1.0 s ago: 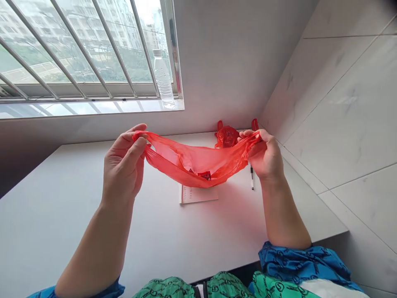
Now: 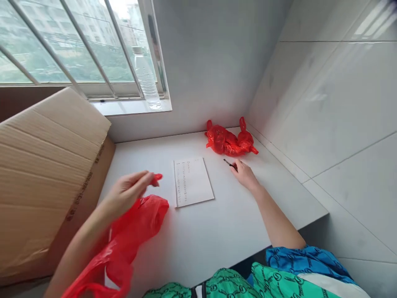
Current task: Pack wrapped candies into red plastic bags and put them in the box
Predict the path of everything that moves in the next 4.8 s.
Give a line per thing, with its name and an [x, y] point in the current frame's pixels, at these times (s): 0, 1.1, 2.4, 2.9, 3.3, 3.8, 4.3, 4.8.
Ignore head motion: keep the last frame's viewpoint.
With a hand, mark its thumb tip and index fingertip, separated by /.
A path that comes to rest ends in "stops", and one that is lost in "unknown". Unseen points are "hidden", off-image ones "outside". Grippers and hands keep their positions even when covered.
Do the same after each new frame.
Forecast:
red plastic bag of candies: hidden [138, 223] [137, 220] [137, 221] [136, 219] [135, 218] [136, 218] [134, 214]
black pen: [232, 166] [217, 185] [202, 174] [206, 170] [228, 173] [227, 180] [219, 172] [228, 171]
right hand: [232, 168]/[231, 167] [217, 179]/[212, 177] [193, 173]/[197, 178] [197, 169]/[202, 174] [233, 172]/[228, 168] [234, 185]/[229, 178] [222, 175]/[217, 168] [236, 163]/[226, 159]

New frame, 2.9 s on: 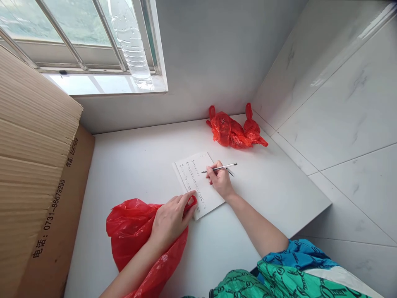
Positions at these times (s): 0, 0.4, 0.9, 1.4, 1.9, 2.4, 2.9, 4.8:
red plastic bag of candies: [140, 236] [138, 235] [138, 234] [139, 233] [135, 230] [137, 237] [142, 239] [144, 245]
black pen: [219, 168] [248, 172] [240, 177] [232, 169] [248, 170] [247, 177] [236, 174] [252, 189]
right hand: [208, 167]/[212, 171] [253, 170]/[245, 165] [247, 182]/[241, 174] [235, 172]/[228, 164] [258, 160]/[242, 154] [250, 167]/[242, 168] [236, 176]/[231, 175] [288, 276]/[257, 270]

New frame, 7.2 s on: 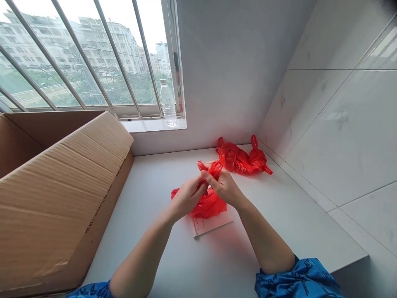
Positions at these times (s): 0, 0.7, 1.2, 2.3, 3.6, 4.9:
red plastic bag of candies: [205, 199] [202, 197] [203, 198] [201, 199] [195, 204] [197, 207]
left hand: [210, 181]/[207, 189] [198, 169]/[203, 168] [204, 178]/[206, 173] [201, 176]/[207, 172] [169, 187]/[166, 177] [197, 200]/[199, 196]
right hand: [206, 171]/[200, 175] [213, 177]/[206, 176] [213, 176]/[210, 176] [215, 181]/[203, 182] [239, 217]/[234, 196] [198, 208]/[198, 190]

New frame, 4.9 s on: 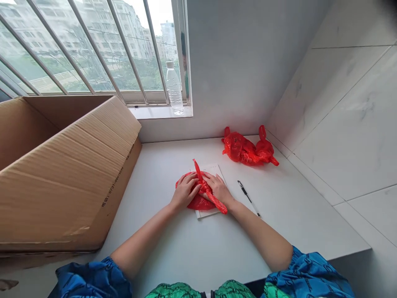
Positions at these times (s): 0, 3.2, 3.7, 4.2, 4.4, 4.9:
red plastic bag of candies: [234, 146] [234, 146] [233, 142] [222, 148] [205, 169] [197, 192]
right hand: [200, 193]/[201, 176] [212, 190]/[210, 192] [222, 153]/[227, 140] [224, 146]/[221, 151] [220, 161]/[216, 159] [209, 191]/[209, 184]

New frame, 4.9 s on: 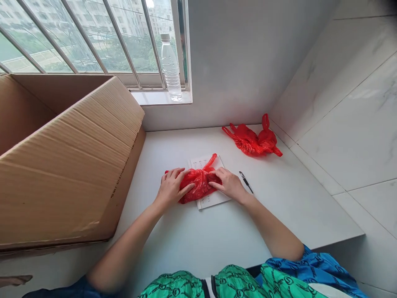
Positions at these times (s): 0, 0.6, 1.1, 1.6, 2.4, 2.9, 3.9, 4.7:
red plastic bag of candies: [197, 184] [197, 186] [195, 186] [200, 180] [202, 175] [206, 184] [203, 181] [207, 178]
left hand: [192, 183]/[190, 172] [190, 179]/[190, 174] [184, 175]/[186, 172] [184, 183]/[182, 171] [186, 179]/[184, 171] [202, 180]/[200, 181] [193, 169]/[196, 164] unknown
right hand: [210, 182]/[210, 175] [209, 181]/[208, 178] [211, 178]/[210, 179] [212, 175]/[205, 170] [220, 173]/[222, 159] [216, 178]/[211, 171] [217, 172]/[218, 170] [208, 179]/[209, 165]

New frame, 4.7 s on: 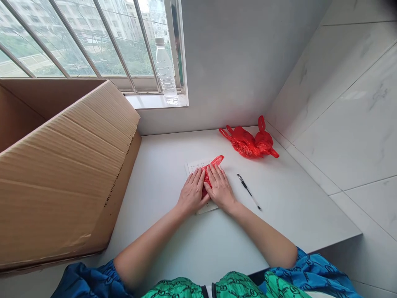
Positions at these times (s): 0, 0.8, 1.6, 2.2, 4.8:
red plastic bag of candies: [205, 182] [205, 181] [207, 183] [213, 181] outside
right hand: [206, 183]/[207, 168] [206, 183]/[206, 168] [210, 179]/[210, 165] [229, 170]/[225, 166] unknown

